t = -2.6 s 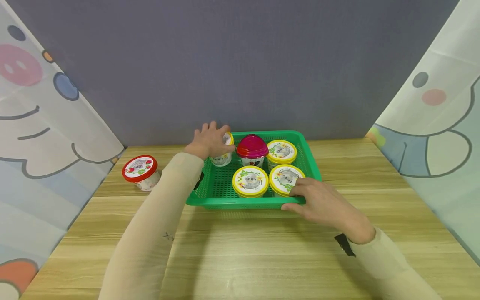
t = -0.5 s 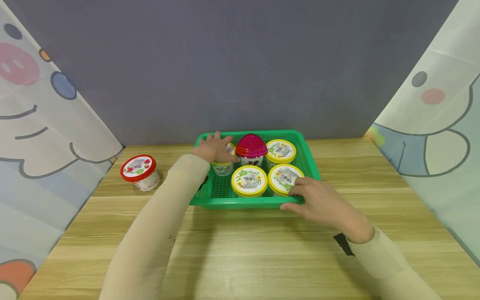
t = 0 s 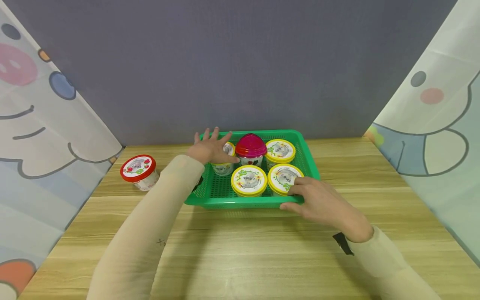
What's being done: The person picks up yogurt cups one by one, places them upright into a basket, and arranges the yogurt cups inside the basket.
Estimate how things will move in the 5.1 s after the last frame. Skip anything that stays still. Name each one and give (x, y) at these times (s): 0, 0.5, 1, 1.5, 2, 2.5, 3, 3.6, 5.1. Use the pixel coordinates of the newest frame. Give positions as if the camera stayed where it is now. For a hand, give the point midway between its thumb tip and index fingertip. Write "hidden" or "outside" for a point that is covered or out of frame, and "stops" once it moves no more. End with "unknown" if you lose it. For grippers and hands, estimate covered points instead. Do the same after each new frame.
left hand: (233, 145) (230, 140) (219, 136) (201, 136) unknown

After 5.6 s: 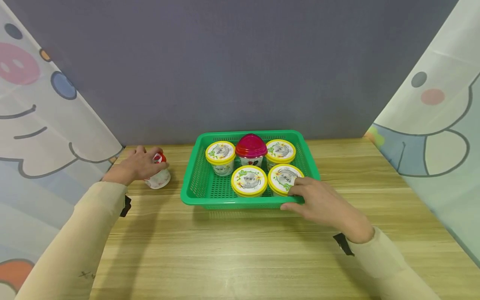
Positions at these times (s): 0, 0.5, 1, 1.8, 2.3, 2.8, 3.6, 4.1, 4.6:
yogurt cup with red-rimmed lid: (153, 169) (156, 165) (157, 160) (162, 152) (169, 148) (179, 148) (200, 154) (206, 160) (212, 167)
left hand: (159, 158) (162, 154) (162, 149) (170, 140) (176, 140) (187, 139) (209, 147) (219, 154) (225, 161)

